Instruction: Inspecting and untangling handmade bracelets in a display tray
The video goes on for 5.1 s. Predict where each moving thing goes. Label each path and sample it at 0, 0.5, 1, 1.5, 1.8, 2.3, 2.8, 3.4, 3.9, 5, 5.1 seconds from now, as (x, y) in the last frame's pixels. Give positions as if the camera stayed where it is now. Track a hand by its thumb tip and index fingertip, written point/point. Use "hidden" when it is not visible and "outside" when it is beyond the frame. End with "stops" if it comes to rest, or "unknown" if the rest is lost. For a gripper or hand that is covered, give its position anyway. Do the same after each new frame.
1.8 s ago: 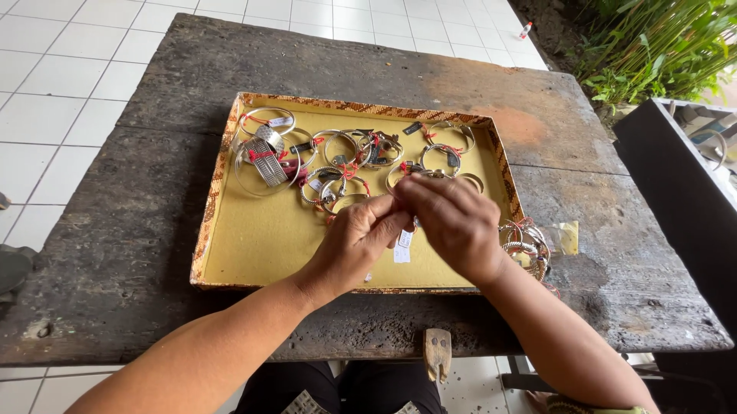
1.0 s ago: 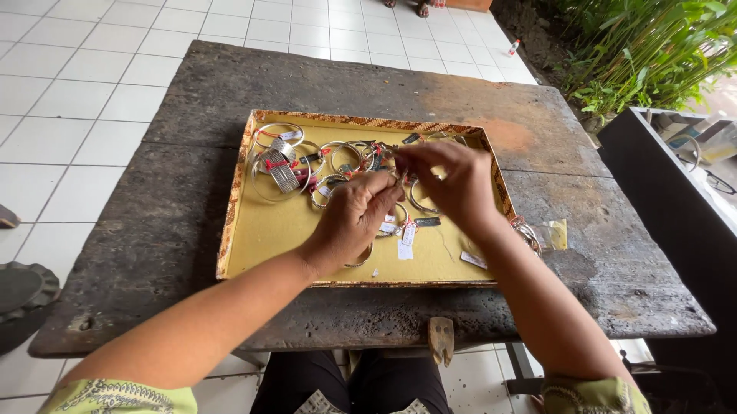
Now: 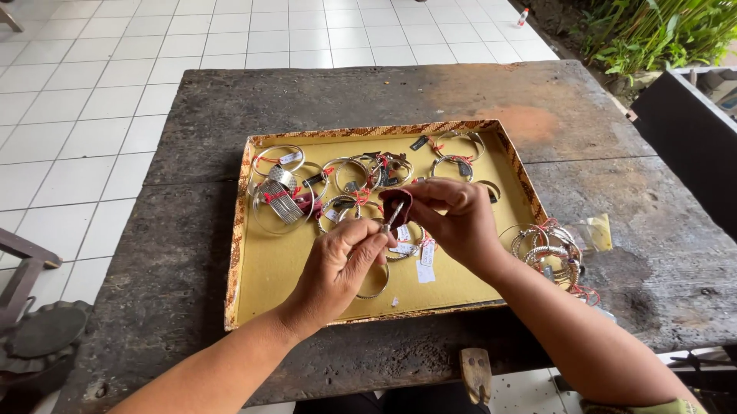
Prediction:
twisted silver bangle: (394, 216) (397, 224) (399, 224) (400, 225) (401, 225) (402, 227) (400, 232) (398, 238) hidden (380, 205) (385, 209)
maroon polishing cloth: (395, 205) (394, 213) (391, 228) (397, 221) (400, 217) (397, 215) (416, 228) (443, 246) (401, 253) (405, 220) (395, 204)
left hand: (383, 230)/(391, 250) (388, 238)/(397, 254) (393, 237)/(391, 254) (385, 244)/(393, 263) (388, 246)/(395, 260) (394, 239)/(400, 252) (384, 235)/(396, 249) (386, 247)/(400, 262) (400, 253)/(401, 268) (363, 223)/(381, 235) (371, 231)/(386, 240)
right hand: (399, 204)/(398, 196) (400, 208)/(393, 197) (398, 216)/(386, 213) (395, 228)/(381, 228) (405, 212)/(397, 205) (406, 209)/(399, 199) (402, 219)/(386, 218) (426, 250)/(420, 244) (405, 264)/(395, 257) (396, 212)/(394, 210) (390, 216)/(384, 211)

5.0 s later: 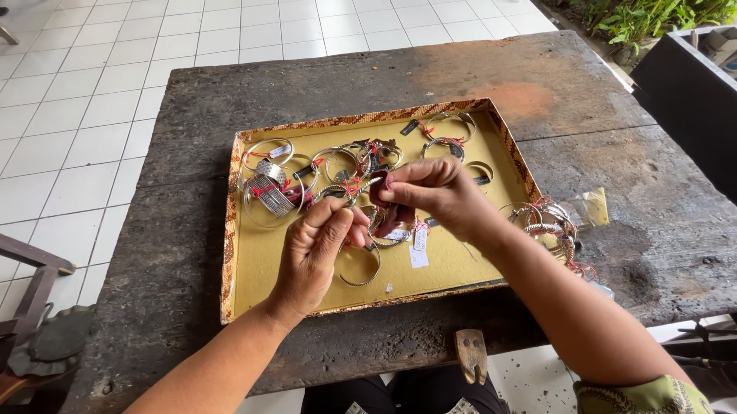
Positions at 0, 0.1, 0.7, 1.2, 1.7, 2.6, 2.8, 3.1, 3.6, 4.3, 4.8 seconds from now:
twisted silver bangle: (363, 191) (368, 195) (361, 185) (349, 186) (362, 200) (377, 209) (372, 206) (361, 200) (373, 211) (373, 211) (367, 200)
maroon polishing cloth: (390, 205) (380, 190) (391, 157) (369, 187) (371, 197) (383, 198) (388, 193) (384, 193) (381, 203) (378, 201) (378, 194)
left hand: (346, 210)/(367, 221) (354, 217)/(372, 226) (347, 207)/(363, 210) (344, 207)/(361, 209) (368, 229)/(376, 230) (381, 244)/(385, 242) (373, 240)/(381, 237) (365, 228)/(376, 230) (384, 244)/(386, 241) (379, 245)/(383, 246) (368, 229)/(377, 232)
right hand: (381, 197)/(379, 196) (375, 202)/(370, 198) (387, 167)/(375, 169) (368, 199)/(361, 198) (372, 201)/(367, 197) (365, 202)/(379, 190) (366, 199)/(379, 202) (367, 203)/(379, 189) (364, 210)/(375, 200) (359, 203)/(360, 197) (369, 199)/(374, 180)

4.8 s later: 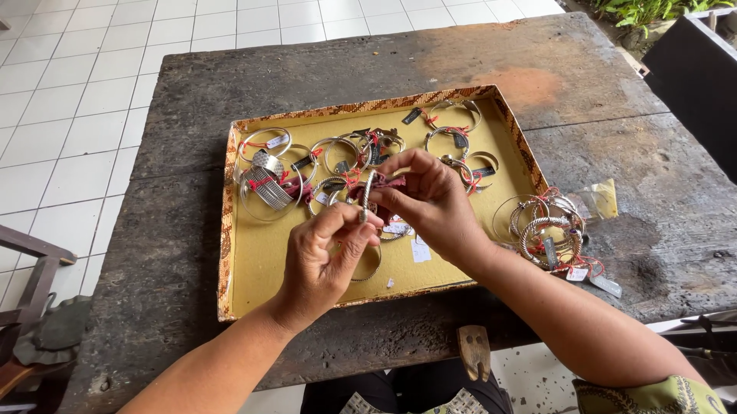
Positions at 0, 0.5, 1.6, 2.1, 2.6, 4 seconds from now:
maroon polishing cloth: (378, 189) (372, 190) (373, 173) (362, 193) (378, 175) (373, 185)
left hand: (367, 227)/(377, 229) (380, 235)/(386, 235) (358, 217)/(370, 230) (364, 218)/(375, 237) (366, 218)/(376, 236) (365, 206)/(374, 222)
right hand: (368, 193)/(374, 173) (372, 196)/(383, 194) (379, 198)/(386, 198) (367, 224)/(372, 229) (379, 192)/(387, 195) (373, 200)/(382, 209)

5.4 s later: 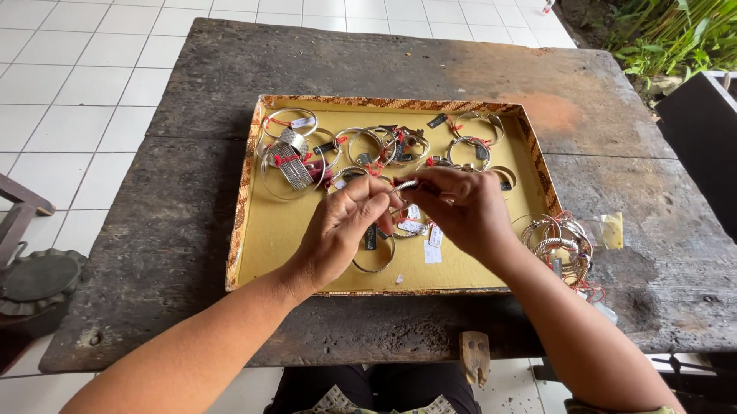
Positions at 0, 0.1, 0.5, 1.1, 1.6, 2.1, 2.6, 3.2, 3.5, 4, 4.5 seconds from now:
twisted silver bangle: (402, 191) (400, 201) (400, 199) (386, 204) (396, 203) (400, 197) (397, 193) (394, 189) (396, 197) (400, 185) (394, 200)
maroon polishing cloth: (419, 187) (407, 194) (416, 191) (398, 186) (404, 192) (441, 152) (397, 199) (394, 191) (400, 182) (419, 177) (390, 184)
left hand: (384, 193)/(398, 205) (392, 197)/(398, 213) (388, 188)/(396, 205) (377, 180)/(388, 201) (384, 192)/(398, 211) (380, 189)/(396, 208) (389, 191)/(393, 217) (370, 178)/(379, 203) (380, 179)/(391, 199) (380, 185)/(395, 197) (396, 189)/(400, 204)
right hand: (409, 192)/(407, 177) (404, 196)/(400, 185) (413, 187)/(412, 189) (403, 191)/(399, 176) (410, 190)/(401, 205) (450, 145)/(437, 165) (406, 205)/(403, 196) (403, 192)/(396, 180) (418, 182)/(411, 176) (424, 165)/(412, 179) (404, 198)/(395, 179)

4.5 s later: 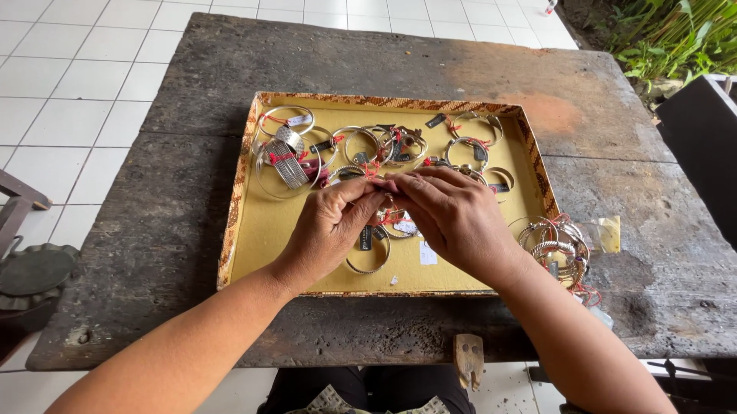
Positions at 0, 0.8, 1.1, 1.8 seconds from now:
twisted silver bangle: (388, 200) (390, 178) (393, 197) hidden
maroon polishing cloth: (385, 184) (407, 164) (393, 186) hidden
left hand: (390, 189)/(394, 204) (380, 187)/(393, 193) (392, 196)/(400, 204) (384, 201)/(390, 223)
right hand: (399, 198)/(390, 179) (409, 176)/(411, 167) (408, 187)/(401, 176) (404, 197)/(371, 169)

